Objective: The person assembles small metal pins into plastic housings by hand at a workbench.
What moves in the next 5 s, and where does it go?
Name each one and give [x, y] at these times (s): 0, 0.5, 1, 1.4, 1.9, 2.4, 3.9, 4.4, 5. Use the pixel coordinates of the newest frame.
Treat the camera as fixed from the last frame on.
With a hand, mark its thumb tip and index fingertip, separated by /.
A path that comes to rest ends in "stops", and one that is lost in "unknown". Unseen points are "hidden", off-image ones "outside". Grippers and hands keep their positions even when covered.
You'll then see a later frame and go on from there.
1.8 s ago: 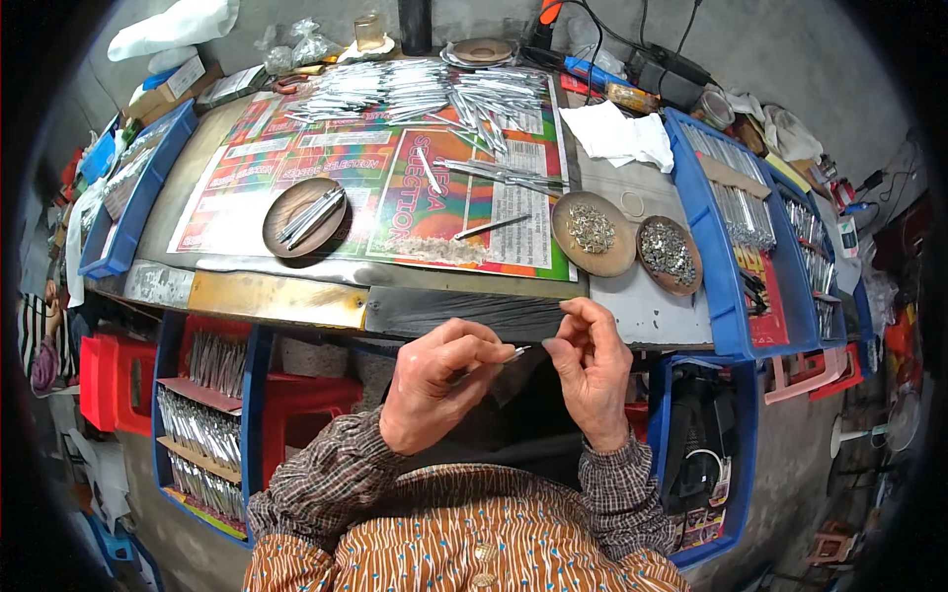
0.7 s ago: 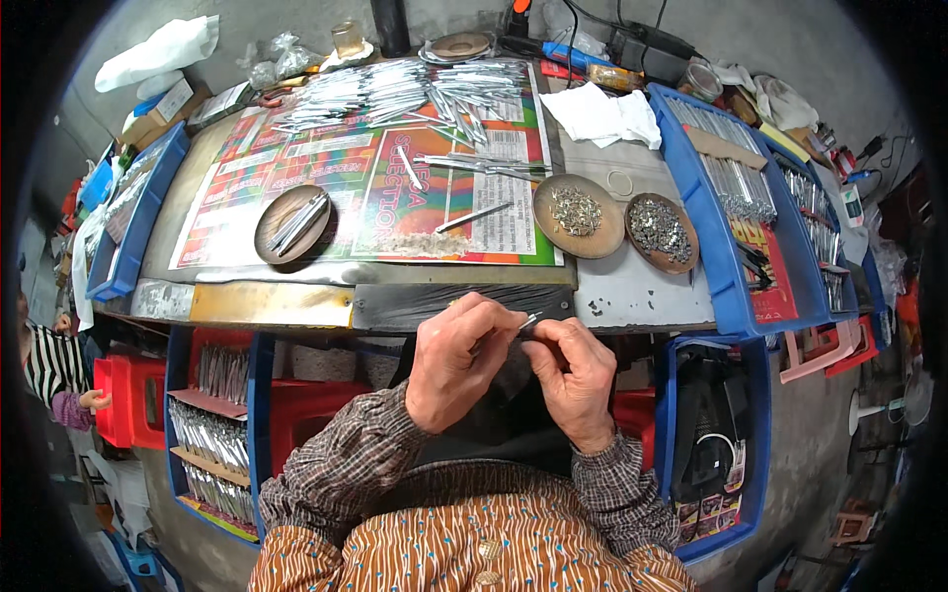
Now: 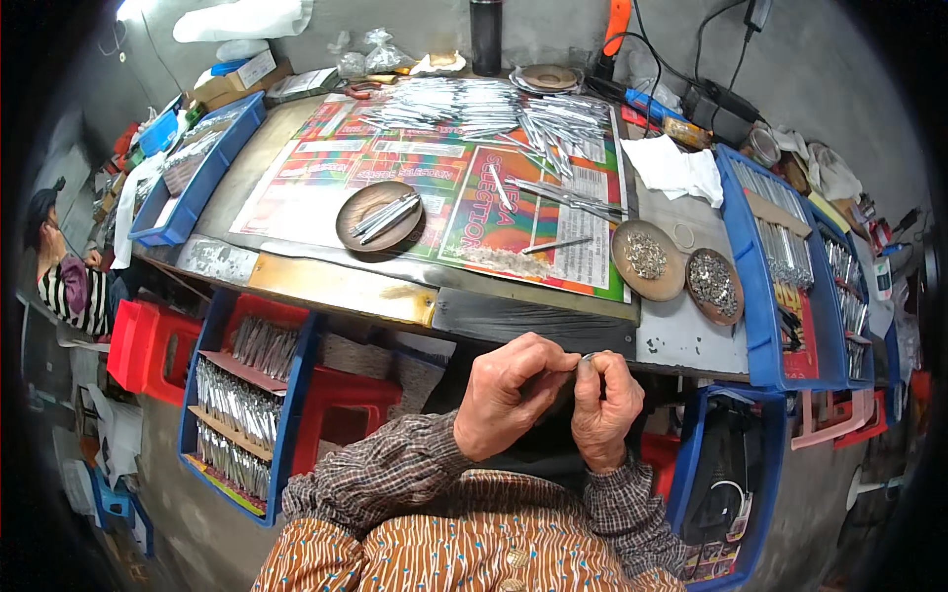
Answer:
thin silver metal rod: [575, 361] [396, 213] [406, 204] [405, 202] hidden hidden hidden hidden hidden
thin silver metal rod: [557, 244] [557, 244] [557, 244] [557, 244] [557, 244] [557, 244] [574, 346] [566, 357] [574, 357]
left hand: [558, 371]/[569, 359] [404, 237]/[411, 231] [399, 216]/[404, 213] [400, 211]/[404, 207] [464, 256]/[468, 248] [516, 258]/[518, 252] [562, 361]/[576, 339] [556, 373]/[577, 341] [558, 373]/[579, 347]
right hand: [573, 360]/[583, 369] [577, 355]/[589, 359] [603, 338]/[613, 341] [642, 309]/[651, 296] [632, 302]/[644, 274] [640, 303]/[645, 288] [594, 350]/[601, 345] [586, 356]/[595, 351] [587, 357]/[595, 354]

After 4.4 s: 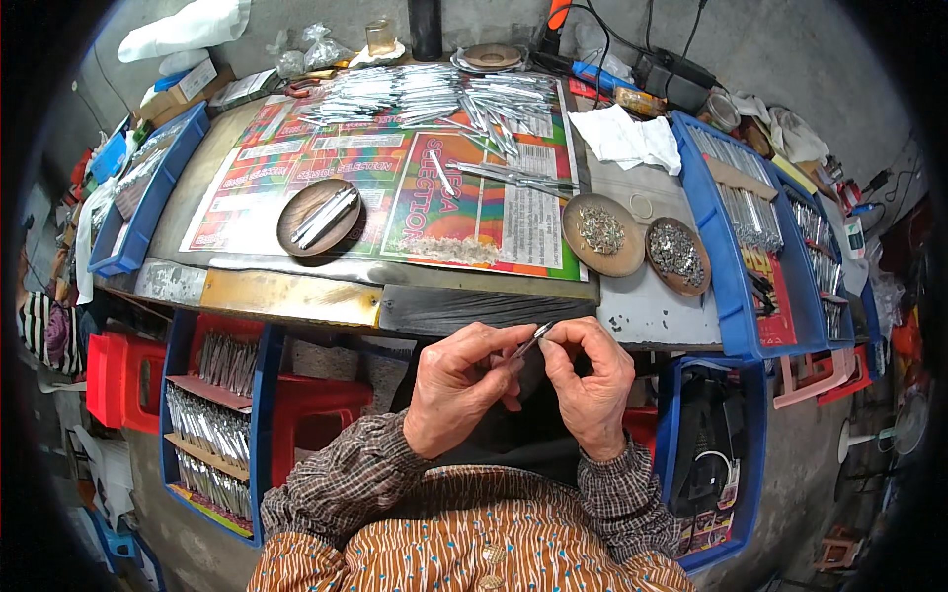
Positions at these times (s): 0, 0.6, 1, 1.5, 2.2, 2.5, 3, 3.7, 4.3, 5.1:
thin silver metal rod: [523, 348] [532, 346] [535, 347] [556, 345] [525, 325] [532, 332] [542, 346] [543, 361] [543, 356] [539, 338]
left hand: [516, 364]/[534, 329] [518, 364]/[537, 334] [522, 359]/[541, 331] [537, 354]/[558, 332] [511, 336]/[525, 324] [515, 341]/[529, 328] [532, 356]/[545, 339] [538, 372]/[550, 351] [524, 366]/[533, 358] [511, 350]/[532, 341]
right hand: [546, 344]/[554, 337] [548, 344]/[555, 340] [551, 336]/[550, 327] [564, 342]/[563, 328] [669, 302]/[685, 283] [673, 291]/[676, 281] [591, 339]/[596, 332] [551, 363]/[560, 353] [558, 356]/[582, 342] [549, 356]/[553, 334]

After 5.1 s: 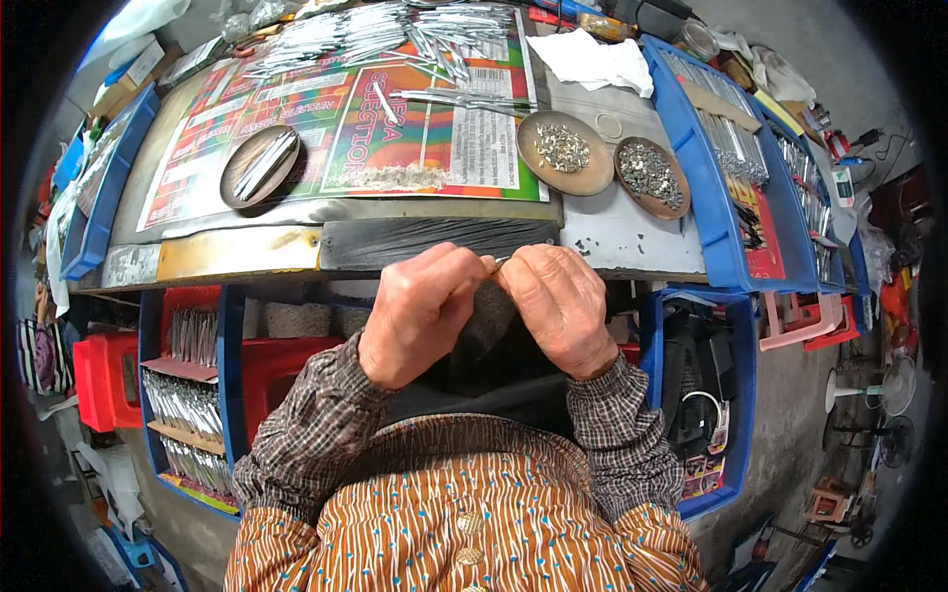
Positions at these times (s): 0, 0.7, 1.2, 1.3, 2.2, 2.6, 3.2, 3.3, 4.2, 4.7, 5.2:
thin silver metal rod: [493, 265] [501, 260] [498, 262] [501, 258] [496, 276] [491, 282] [481, 282] [483, 278] [458, 230] [491, 262] [482, 282]
left hand: [464, 281]/[485, 268] [472, 279]/[493, 264] [472, 282]/[493, 270] [472, 278]/[488, 267] [489, 292]/[494, 273] [487, 294]/[492, 276] [470, 300]/[481, 280] [470, 298]/[479, 279] [433, 258]/[442, 246] [470, 269]/[477, 259] [462, 299]/[470, 283]
right hand: [507, 285]/[508, 259] [512, 286]/[510, 254] [507, 288]/[508, 258] [510, 284]/[511, 256] [503, 279]/[514, 263] [512, 276]/[531, 242] [492, 266]/[524, 217] [474, 277]/[503, 224] [518, 252]/[527, 238] [496, 280]/[511, 266] [479, 280]/[495, 287]

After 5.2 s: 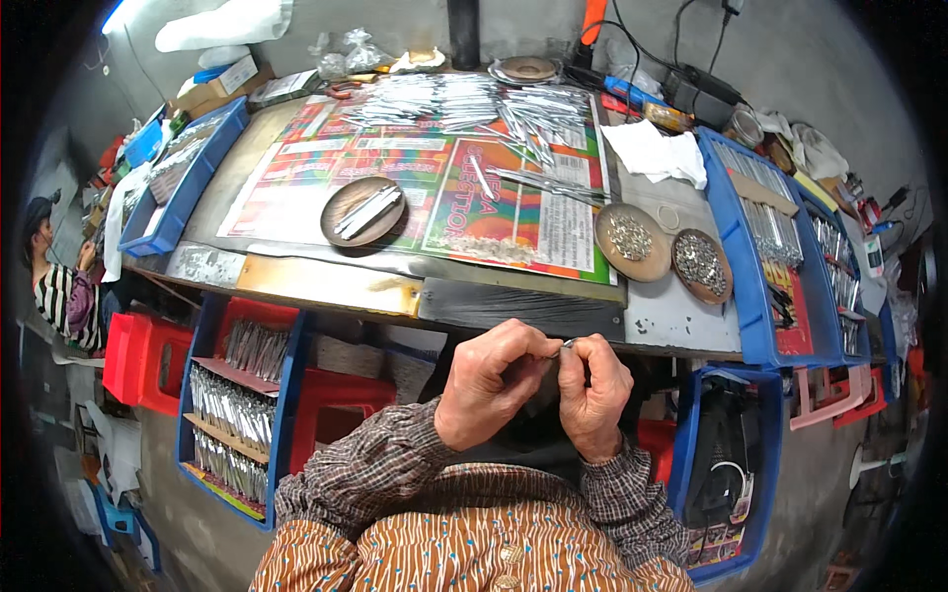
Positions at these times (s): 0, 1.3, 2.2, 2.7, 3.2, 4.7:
thin silver metal rod: [558, 348] [381, 200] hidden hidden hidden hidden
thin silver metal rod: [481, 176] [481, 176] [481, 176] [481, 176] [492, 188] [558, 345]
left hand: [540, 361]/[549, 348] [368, 207]/[372, 202] [454, 239]/[461, 230] [462, 197]/[469, 194] [479, 193]/[483, 188] [548, 357]/[563, 333]
right hand: [556, 346]/[569, 353] [627, 290]/[637, 276] [617, 285]/[632, 261] [624, 283]/[631, 273] [629, 286]/[637, 279] [575, 349]/[586, 338]

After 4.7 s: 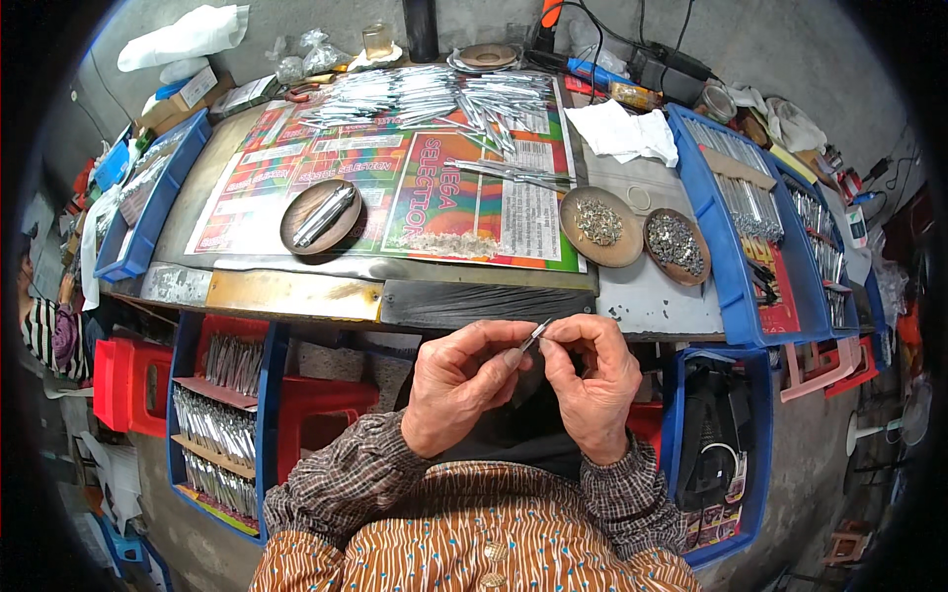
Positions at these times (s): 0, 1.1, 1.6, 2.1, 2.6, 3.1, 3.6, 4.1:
thin silver metal rod: [524, 343] [533, 345] [533, 350] [533, 351] [525, 332] [523, 324] [539, 329] [539, 343]
right hand: [545, 344]/[556, 332] [546, 337]/[556, 316] [557, 334]/[555, 324] [558, 331]/[556, 329] [638, 296]/[643, 284] [656, 283]/[664, 264] [623, 309]/[626, 302] [546, 352]/[555, 338]

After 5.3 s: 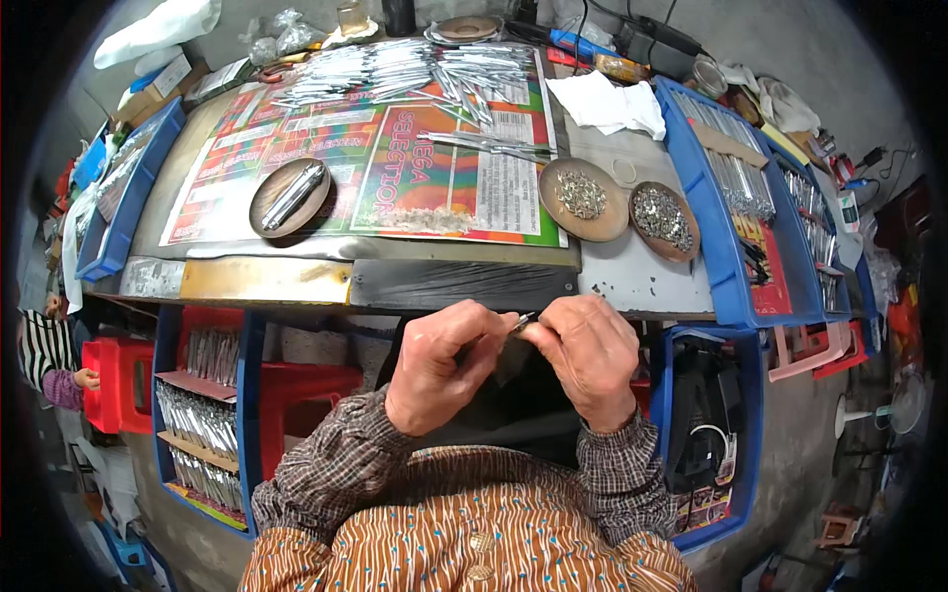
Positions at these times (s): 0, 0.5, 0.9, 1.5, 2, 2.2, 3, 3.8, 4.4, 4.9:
thin silver metal rod: [514, 329] [520, 315] [506, 305] [507, 296] [517, 289] [518, 305] [513, 316] stops
left hand: [489, 345]/[506, 328] [491, 332]/[505, 321] [482, 325]/[500, 314] [486, 316]/[508, 305] [491, 311]/[504, 301] [495, 323]/[515, 302] [511, 316]/[512, 315] [506, 326]/[515, 317] [509, 317]/[513, 314] [506, 326]/[515, 312]
right hand: [527, 326]/[550, 314] [529, 335]/[537, 306] [523, 330]/[521, 304] [524, 321]/[522, 294] [530, 319]/[529, 286] [533, 328]/[535, 298] [519, 321]/[523, 311] [524, 319]/[535, 304] [521, 322]/[527, 311] [521, 319]/[534, 313]

